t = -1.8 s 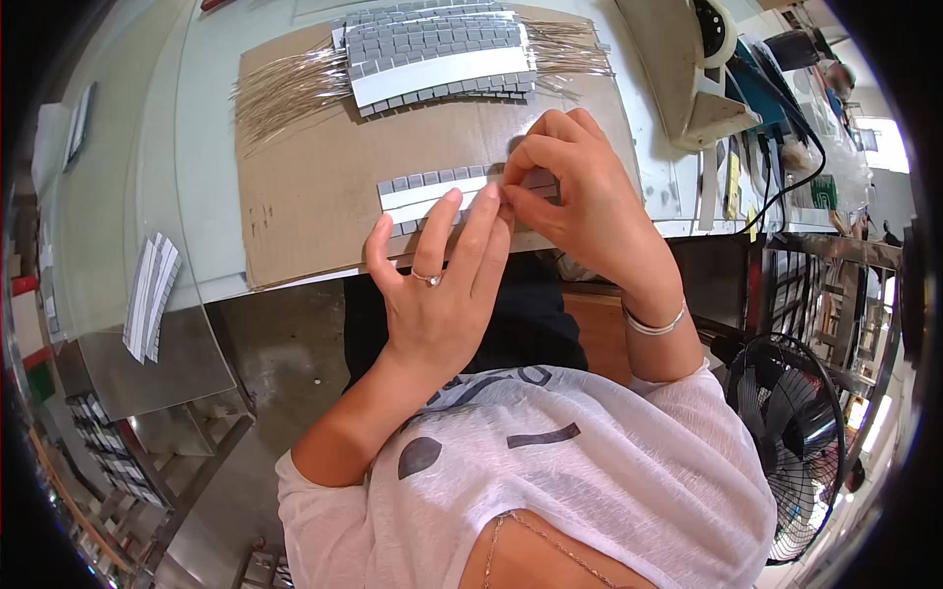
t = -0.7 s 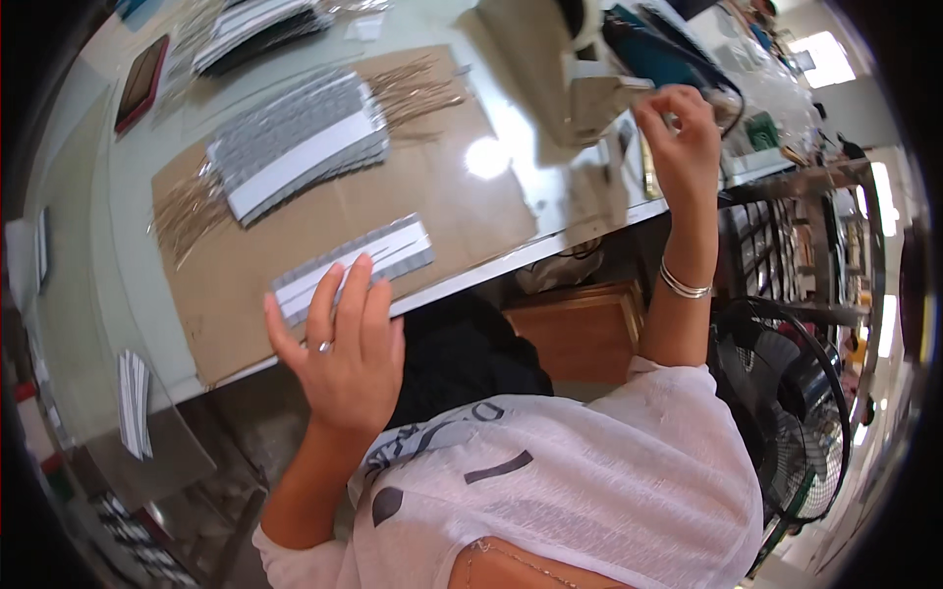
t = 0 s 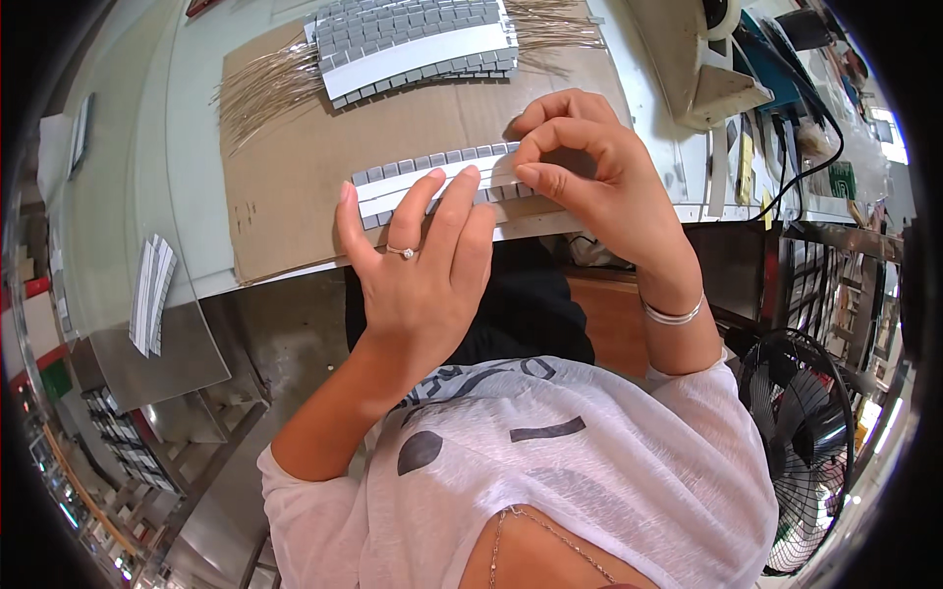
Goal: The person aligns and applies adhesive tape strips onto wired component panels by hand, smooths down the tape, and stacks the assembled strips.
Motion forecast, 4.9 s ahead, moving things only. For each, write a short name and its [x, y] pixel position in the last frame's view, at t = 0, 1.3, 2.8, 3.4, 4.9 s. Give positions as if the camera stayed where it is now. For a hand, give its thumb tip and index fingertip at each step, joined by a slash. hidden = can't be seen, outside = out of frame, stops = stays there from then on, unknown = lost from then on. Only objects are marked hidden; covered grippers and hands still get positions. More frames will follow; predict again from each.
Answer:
grey tiled wired strip with white band: [442, 183] [138, 268] [151, 294] stops
grey tiled wired strip with white band: [415, 57] [420, 49] [431, 192] [457, 185] [455, 193]
left hand: [468, 247]/[481, 206] [140, 276]/[131, 268] [503, 249]/[502, 199] [496, 238]/[511, 204] [479, 259]/[490, 210]
right hand: [517, 176]/[523, 171] [491, 63]/[441, 14] [402, 199]/[380, 179] [518, 172]/[523, 159] [743, 104]/[750, 108]

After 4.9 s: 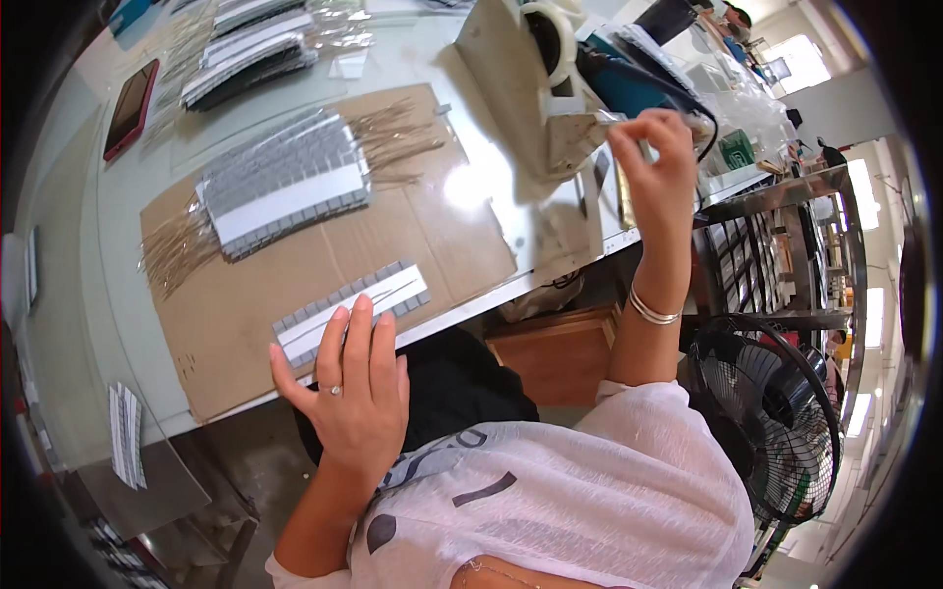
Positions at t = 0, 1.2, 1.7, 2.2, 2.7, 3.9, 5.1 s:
grey tiled wired strip with white band: [354, 312] [351, 304] [339, 369] [123, 415] [125, 431] stops
grey tiled wired strip with white band: [290, 205] [290, 205] [290, 205] [296, 202] [315, 231] [374, 296] [371, 283]
small bunch of grey wired strips: [293, 215] [293, 215] [293, 215] [292, 204] [309, 247] [303, 232] [303, 232]
left hand: [393, 361]/[385, 320] [401, 341]/[401, 300] [382, 390]/[374, 376] [140, 406]/[114, 392] [357, 386]/[358, 371] [308, 374]/[304, 351] [283, 387]/[261, 352]
right hand: [608, 134]/[616, 135] [411, 275]/[415, 259] [343, 200]/[303, 179] [352, 205]/[299, 167] [363, 245]/[302, 194] [383, 324]/[374, 334] [635, 112]/[635, 110]

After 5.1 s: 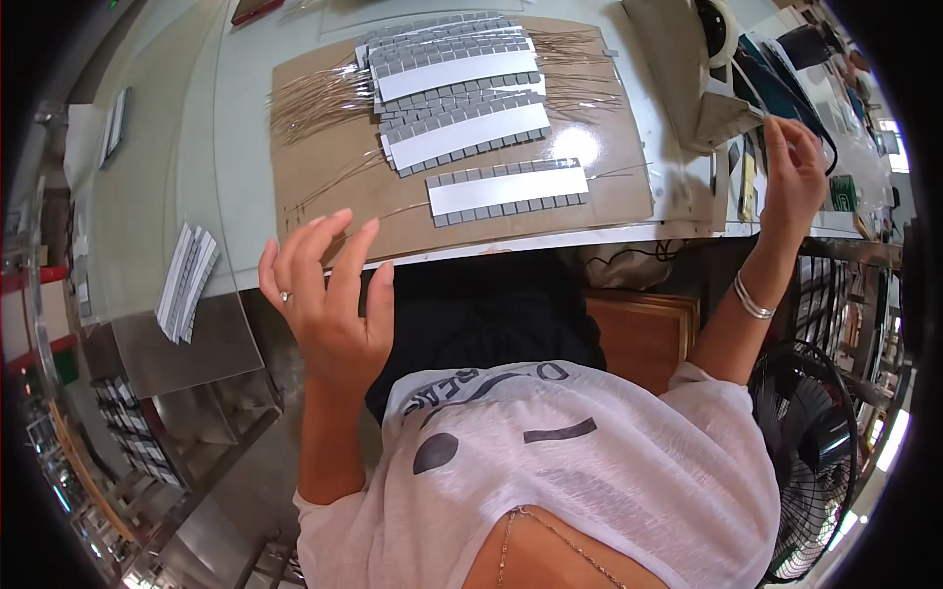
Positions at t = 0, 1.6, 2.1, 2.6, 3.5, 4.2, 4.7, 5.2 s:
grey tiled wired strip with white band: [507, 190] [507, 190] [507, 190] [507, 190] [507, 190] [496, 197] [496, 202] [496, 206]
left hand: [386, 268]/[375, 226] [405, 286]/[410, 270] [447, 234]/[445, 225] [418, 273]/[405, 260] [415, 285]/[406, 284] [432, 270]/[428, 257] [436, 259]/[435, 243] [434, 251]/[433, 242]
right hand: [769, 119]/[768, 117] [484, 273]/[503, 228] [524, 298]/[502, 260] [477, 320]/[480, 288] [439, 298]/[461, 294] [521, 201]/[528, 195] [471, 189]/[479, 185] [467, 192]/[476, 195]

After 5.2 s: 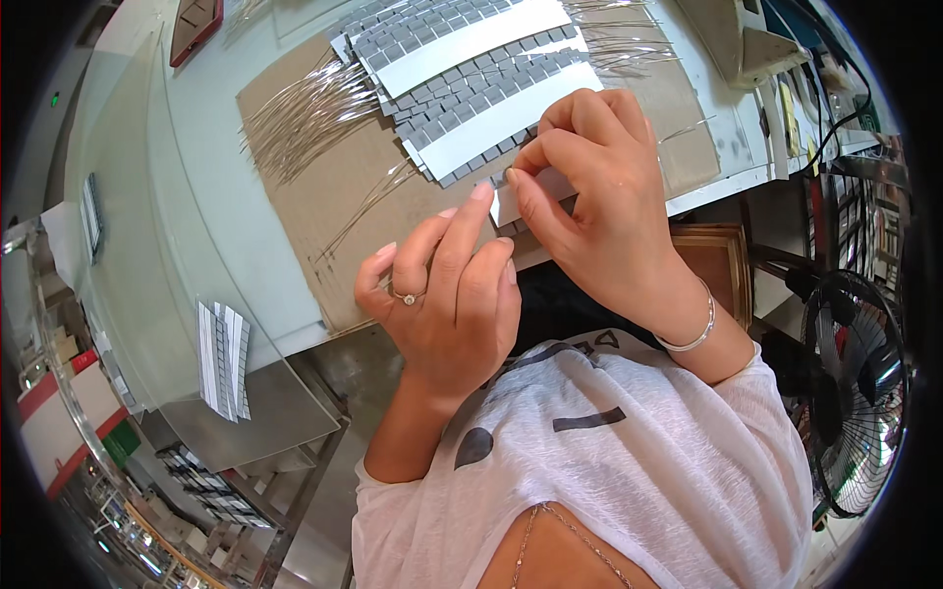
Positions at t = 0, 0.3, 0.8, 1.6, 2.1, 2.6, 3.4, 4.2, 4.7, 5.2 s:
grey tiled wired strip with white band: [560, 187] [558, 190] [566, 174] [558, 185] [550, 184] [582, 179] [562, 184] [550, 189] [556, 185] [562, 190]
left hand: [498, 253]/[498, 246] [492, 255]/[496, 246] [550, 258]/[560, 220] [573, 249]/[597, 194] [574, 242]/[593, 191] [613, 226]/[590, 166] [580, 232]/[596, 196] [569, 249]/[587, 198] [578, 243]/[592, 197] [582, 235]/[593, 198]
right hand: [523, 178]/[537, 181] [522, 180]/[540, 172] [691, 146]/[701, 146] [664, 198]/[668, 195] [626, 224]/[655, 204] [447, 232]/[434, 233] [599, 156]/[599, 147] [774, 32]/[763, 26] [737, 133]/[755, 72] [649, 186]/[658, 172]

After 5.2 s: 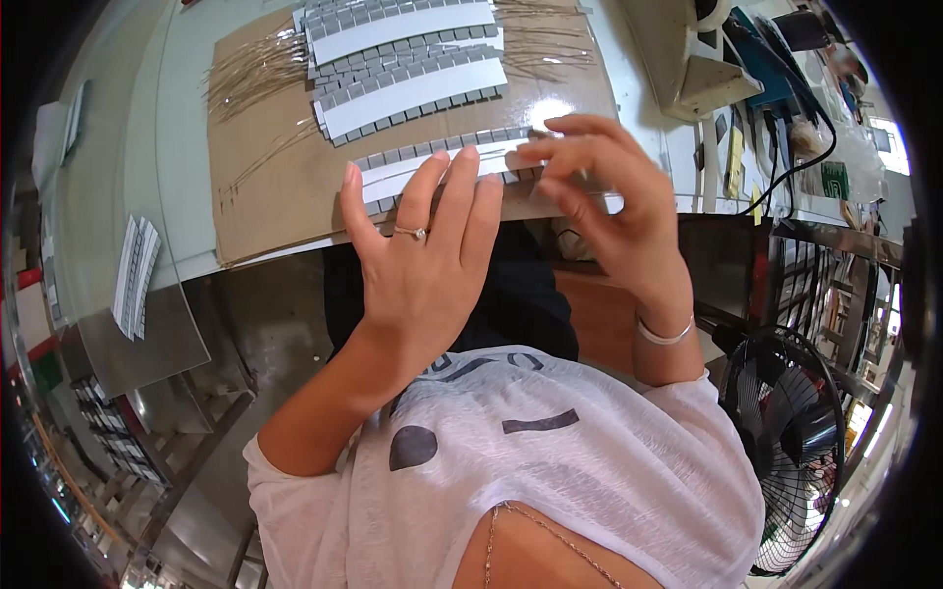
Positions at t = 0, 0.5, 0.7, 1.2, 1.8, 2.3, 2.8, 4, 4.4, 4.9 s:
grey tiled wired strip with white band: [445, 169] [447, 170] [451, 176] [448, 162] [458, 171] [448, 168] [446, 172] [449, 167] [440, 170] [412, 263]
left hand: [470, 226]/[483, 188] [470, 228]/[478, 195] [468, 246]/[482, 197] [469, 235]/[481, 178] [481, 236]/[486, 183] [464, 241]/[481, 185] [471, 237]/[487, 192] [471, 236]/[497, 187] [469, 230]/[482, 183] [419, 279]/[425, 270]
right hand: [542, 185]/[550, 169] [541, 179]/[550, 156] [538, 228]/[560, 199] [546, 199]/[557, 188] [545, 163]/[553, 125] [536, 189]/[547, 177] [525, 207]/[536, 199] [516, 153]/[532, 132] [562, 94]/[561, 77] [552, 109]/[549, 96]

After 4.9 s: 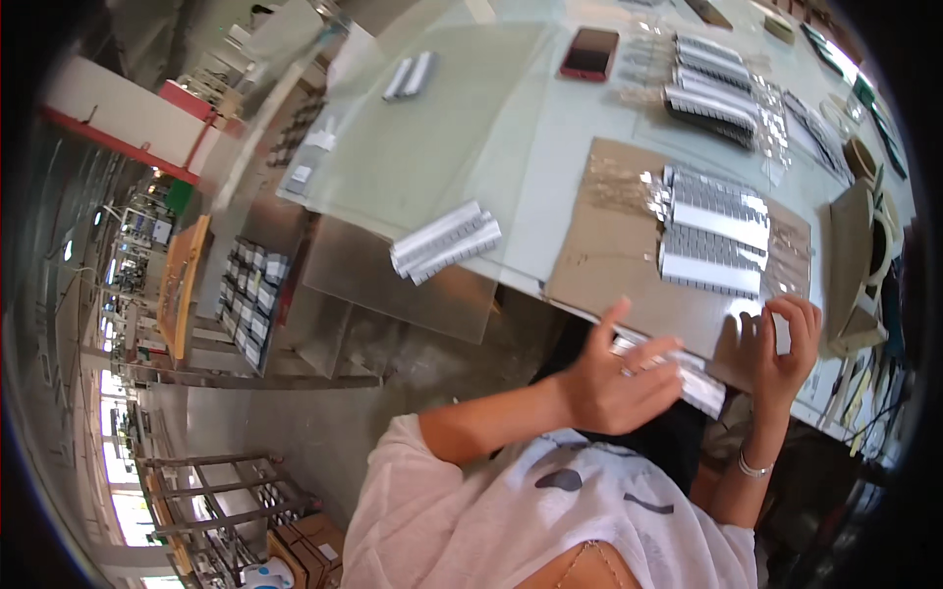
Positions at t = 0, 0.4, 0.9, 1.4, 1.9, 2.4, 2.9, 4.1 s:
grey tiled wired strip with white band: [670, 371] [451, 228] [453, 237] stops
grey tiled wired strip with white band: [710, 274] [717, 276] [706, 324] [701, 325] [696, 323] [716, 327] [704, 329] [699, 327]
left hand: [657, 385]/[665, 381] [435, 223]/[435, 213] [660, 383]/[682, 366] [681, 382]/[718, 350] [698, 381]/[714, 348] [702, 386]/[716, 343] [691, 374]/[715, 354] [682, 384]/[711, 352]
right hand: [770, 320]/[773, 311] [736, 336]/[741, 307] [690, 395]/[716, 356] [735, 378]/[741, 371] [687, 326]/[684, 310] [647, 293]/[650, 286] [726, 330]/[732, 326] [866, 368]/[871, 368]

